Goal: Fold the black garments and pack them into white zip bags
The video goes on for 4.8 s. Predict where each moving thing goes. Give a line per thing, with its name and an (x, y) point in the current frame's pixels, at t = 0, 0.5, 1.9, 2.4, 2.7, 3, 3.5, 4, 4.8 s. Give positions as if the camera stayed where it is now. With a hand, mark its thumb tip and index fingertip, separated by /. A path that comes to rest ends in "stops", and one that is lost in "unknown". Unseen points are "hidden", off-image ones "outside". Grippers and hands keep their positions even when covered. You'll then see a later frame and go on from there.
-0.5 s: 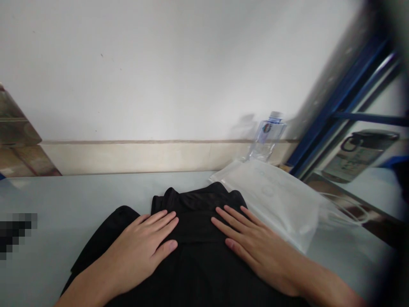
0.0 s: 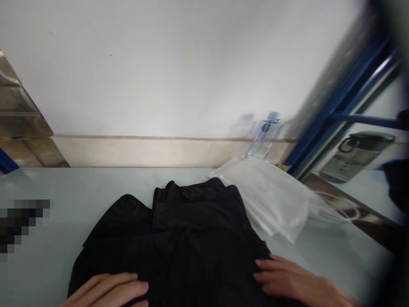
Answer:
black garment: (197, 245) (199, 250) (165, 248) (156, 250) (181, 222) (185, 226) (186, 236) (200, 232) (205, 157)

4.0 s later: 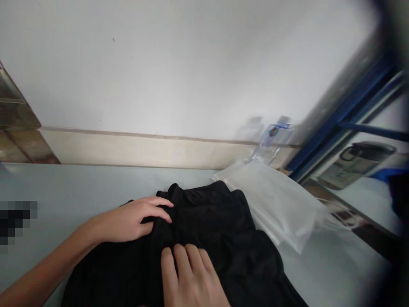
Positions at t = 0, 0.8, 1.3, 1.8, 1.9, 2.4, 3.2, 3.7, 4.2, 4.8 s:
black garment: (208, 243) (221, 166) (217, 255) (209, 260) (206, 245) (205, 236) (207, 231) (204, 216) (203, 208) (194, 196)
left hand: (152, 222)/(174, 225) (221, 110)/(215, 111) (202, 290)/(209, 273) (189, 292)/(200, 285) (192, 261)/(198, 259) (190, 254)/(197, 266) (202, 249)/(199, 246) (198, 244)/(201, 241) (201, 218)/(202, 220) (196, 203)/(194, 205)
right hand: (148, 286)/(161, 254) (257, 120)/(263, 118) (257, 264)/(245, 254) unknown

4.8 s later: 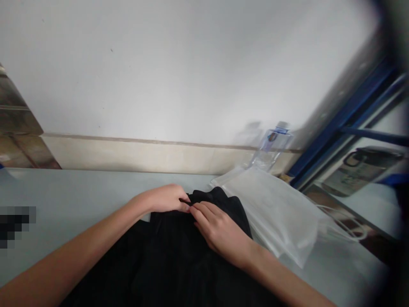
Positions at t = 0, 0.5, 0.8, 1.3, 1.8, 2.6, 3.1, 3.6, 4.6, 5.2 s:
black garment: (190, 203) (188, 196) (196, 208) (168, 220) (168, 249) (189, 250) hidden hidden hidden hidden
white ROCKBROS zip bag: (272, 209) (272, 209) (272, 209) (272, 209) (267, 201) (199, 222) (182, 245) (199, 217) (193, 223) (189, 220)
left hand: (191, 211)/(189, 212) (184, 196)/(190, 201) (192, 191)/(203, 191) (184, 191)/(182, 213) (176, 212)/(186, 239) (189, 228)/(192, 215) unknown
right hand: (197, 222)/(189, 217) (195, 200)/(191, 192) (201, 203)/(199, 197) (250, 212)/(252, 210) (263, 211)/(264, 216) (207, 227)/(215, 250) (212, 231)/(206, 212) (204, 217)/(200, 200) (220, 200)/(210, 202) (208, 219)/(197, 208)

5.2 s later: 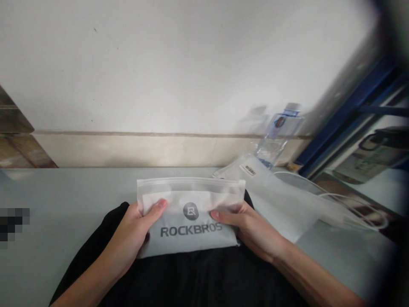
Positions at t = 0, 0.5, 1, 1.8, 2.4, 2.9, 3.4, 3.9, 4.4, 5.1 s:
white ROCKBROS zip bag: (190, 215) (192, 215) (191, 216) (190, 220) (180, 225) (180, 258) (177, 157) (174, 155) stops
black garment: (198, 277) (198, 277) (198, 277) (198, 277) (198, 277) (198, 277) (198, 277) (198, 277) (197, 243) (210, 265)
left hand: (171, 200)/(172, 199) (176, 207)/(176, 199) (176, 207)/(176, 203) (174, 210)/(174, 205) (168, 207)/(160, 177) (179, 230)/(190, 238) (137, 133)/(139, 138) (155, 146)/(158, 137) (174, 187)/(177, 186) (171, 190)/(167, 179)
right hand: (212, 212)/(199, 201) (211, 210)/(200, 200) (210, 212)/(199, 206) (233, 184)/(234, 196) (218, 207)/(217, 213) (226, 254)/(216, 264) (221, 132)/(221, 141) (207, 148)/(207, 148) (234, 194)/(222, 183) (243, 207)/(233, 200)

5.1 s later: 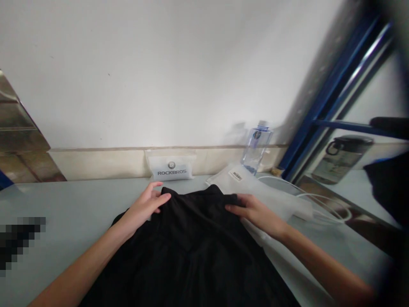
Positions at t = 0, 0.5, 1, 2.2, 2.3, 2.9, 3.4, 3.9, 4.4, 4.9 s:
black garment: (198, 249) (197, 247) (198, 246) (203, 259) (203, 257) (212, 265) (206, 269) (200, 272) (195, 259) (198, 257)
left hand: (169, 195)/(166, 186) (168, 204)/(168, 192) (177, 196)/(176, 196) (172, 236)/(192, 240) (171, 238)/(192, 239) (186, 270)/(199, 254) unknown
right hand: (227, 206)/(221, 202) (228, 196)/(228, 202) (232, 208)/(226, 207) (239, 237)/(211, 237) (245, 237)/(215, 238) (249, 268)/(226, 246) unknown

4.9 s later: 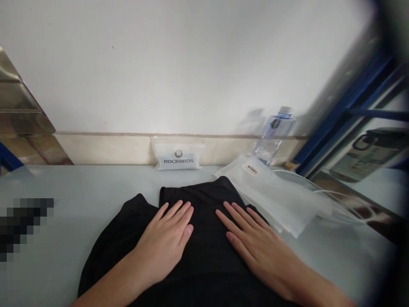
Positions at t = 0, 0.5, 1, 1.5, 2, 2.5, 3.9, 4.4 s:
black garment: (206, 247) (185, 257) (182, 257) (212, 246) (209, 246) (202, 241) (211, 175) hidden
left hand: (193, 227)/(196, 208) (101, 239)/(96, 257) (110, 245)/(95, 260) (196, 271)/(217, 251) (186, 210)/(194, 210) (174, 197)/(190, 197) (188, 166)/(191, 159) unknown
right hand: (228, 239)/(216, 213) (203, 241)/(182, 219) (184, 228)/(174, 229) (191, 213)/(196, 231) (181, 269)/(174, 256) (206, 242)/(218, 256) (243, 161)/(233, 149) unknown

